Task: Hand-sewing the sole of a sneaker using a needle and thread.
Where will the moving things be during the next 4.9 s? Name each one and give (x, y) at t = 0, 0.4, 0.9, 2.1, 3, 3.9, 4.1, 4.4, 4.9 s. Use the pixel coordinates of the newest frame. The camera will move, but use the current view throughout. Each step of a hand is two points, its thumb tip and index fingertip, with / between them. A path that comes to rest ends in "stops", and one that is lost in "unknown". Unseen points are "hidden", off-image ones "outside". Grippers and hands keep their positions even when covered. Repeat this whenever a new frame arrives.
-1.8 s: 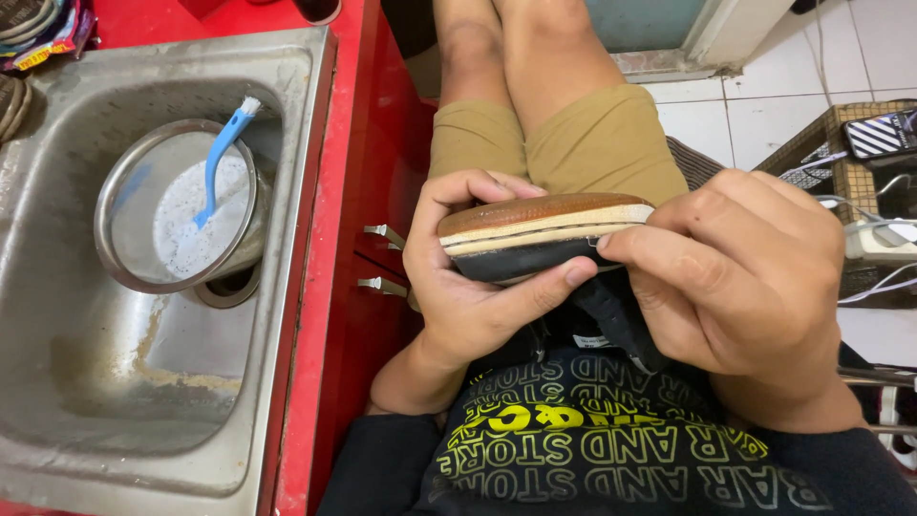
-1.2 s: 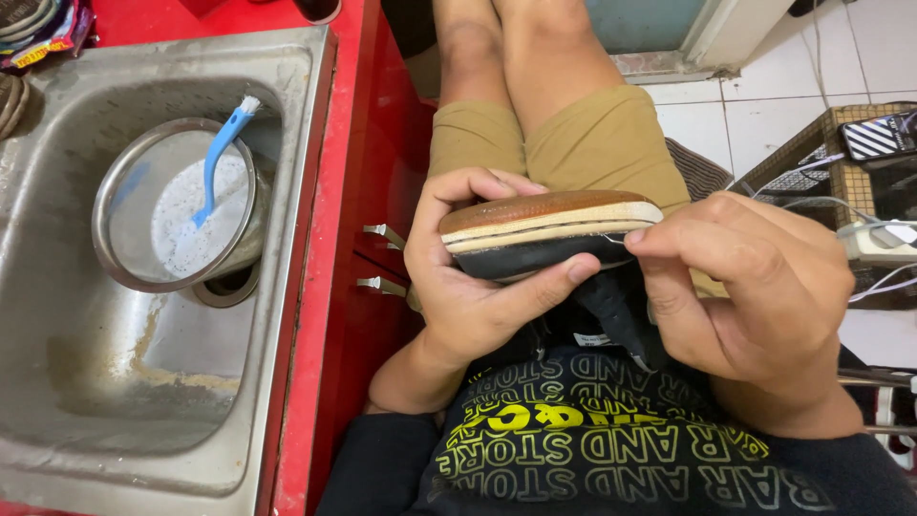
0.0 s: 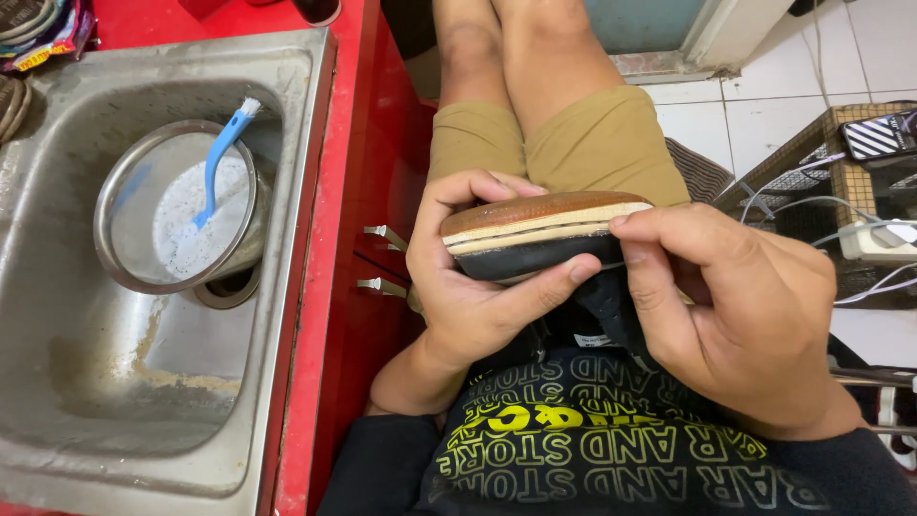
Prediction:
sewing needle with thread: hidden hidden hidden (599, 231) (636, 239) hidden hidden hidden hidden
left hand: (588, 270)/(506, 196) (586, 269)/(505, 195) (586, 266)/(505, 194) (585, 271)/(513, 187) (570, 263)/(496, 192) (572, 258)/(502, 191) stops
right hand: (635, 236)/(635, 220) (635, 238)/(641, 222) (630, 231)/(633, 216) (615, 214)/(630, 220) (669, 228)/(668, 216) (627, 222)/(629, 215) (624, 223)/(627, 214) (618, 230)/(620, 216) (629, 218)/(629, 212)

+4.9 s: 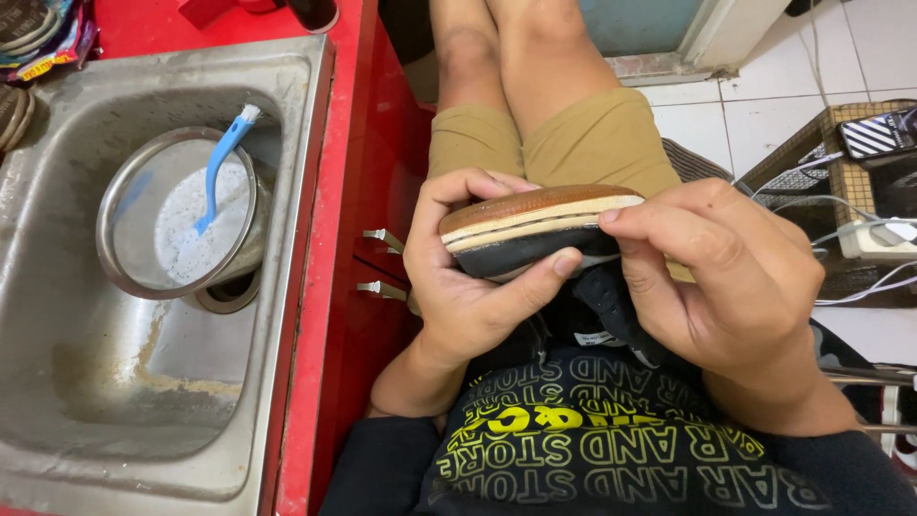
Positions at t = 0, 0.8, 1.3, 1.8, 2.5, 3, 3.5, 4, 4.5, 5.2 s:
black sneaker with brown sole: (542, 231) (541, 233) (542, 234) (542, 234) (542, 234) (543, 234) (543, 236) (548, 243) stops
left hand: (571, 257)/(499, 193) (571, 263)/(498, 193) (572, 265)/(499, 196) (570, 263)/(501, 197) (577, 262)/(502, 195) (576, 263)/(500, 196) (575, 267)/(502, 198) (578, 276)/(505, 206) (584, 284)/(509, 208) (583, 276)/(506, 204)
right hand: (623, 219)/(623, 213) (624, 223)/(626, 215) (623, 227)/(626, 218) (617, 228)/(619, 219) (624, 217)/(624, 211) (625, 219)/(624, 214) (605, 237)/(621, 220) (602, 232)/(616, 222) (605, 228)/(620, 236) (612, 226)/(629, 214)

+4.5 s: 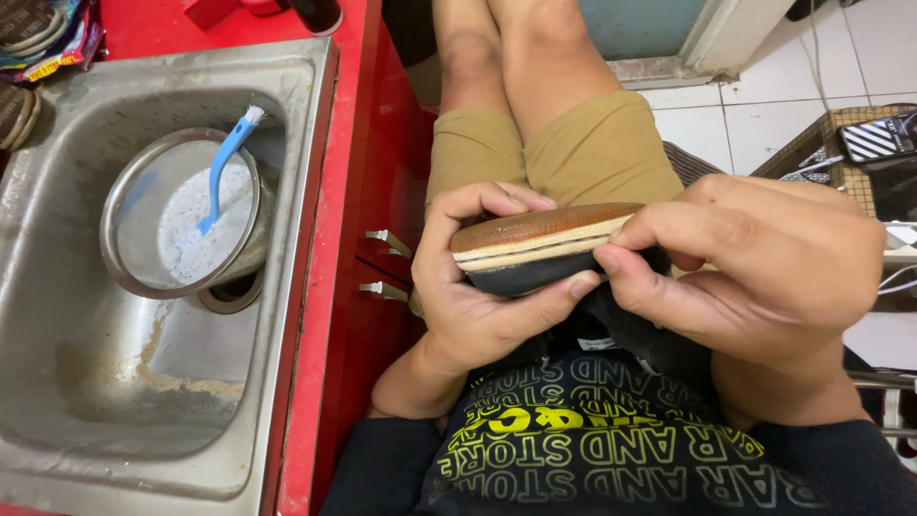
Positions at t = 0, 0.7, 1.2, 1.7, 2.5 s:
left hand: (585, 284)/(512, 209) (584, 276)/(509, 205) (583, 274)/(509, 203) (581, 274)/(509, 204) (576, 279)/(496, 195)
right hand: (606, 228)/(621, 236) (613, 226)/(630, 214) (614, 229)/(626, 216) (598, 220)/(623, 222) (637, 219)/(651, 215)

